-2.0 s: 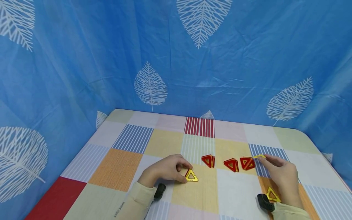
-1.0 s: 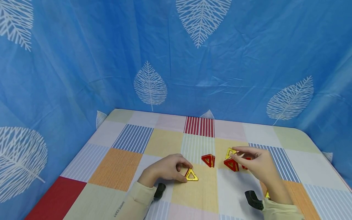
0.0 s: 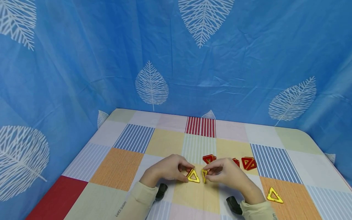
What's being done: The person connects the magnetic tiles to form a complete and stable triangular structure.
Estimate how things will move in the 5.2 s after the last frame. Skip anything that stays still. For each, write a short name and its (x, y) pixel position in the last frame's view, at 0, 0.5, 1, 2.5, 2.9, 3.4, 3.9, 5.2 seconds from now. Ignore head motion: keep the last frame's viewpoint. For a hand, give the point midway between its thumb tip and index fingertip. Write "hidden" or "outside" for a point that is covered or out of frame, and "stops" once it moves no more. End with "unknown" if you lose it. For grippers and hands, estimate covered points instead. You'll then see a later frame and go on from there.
yellow triangular magnetic tile: (205, 175) (200, 177) (199, 176) (198, 175) (198, 175) (197, 175) hidden hidden
right hand: (206, 175) (202, 176) (199, 178) (199, 182) (199, 183) (199, 180) (200, 176) (238, 183)

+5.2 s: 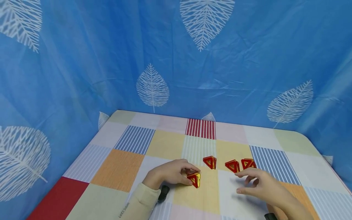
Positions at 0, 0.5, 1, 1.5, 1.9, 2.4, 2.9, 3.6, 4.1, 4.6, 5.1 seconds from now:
yellow triangular magnetic tile: (272, 196) (272, 196) (273, 197) (272, 196) (269, 192) (261, 188) (243, 184) (214, 180) (202, 178) (199, 177) (199, 177)
right hand: (238, 184) (268, 194) (277, 200) (277, 202) (273, 195) (264, 189) (246, 186) (215, 180) (204, 179) (200, 179) (200, 180)

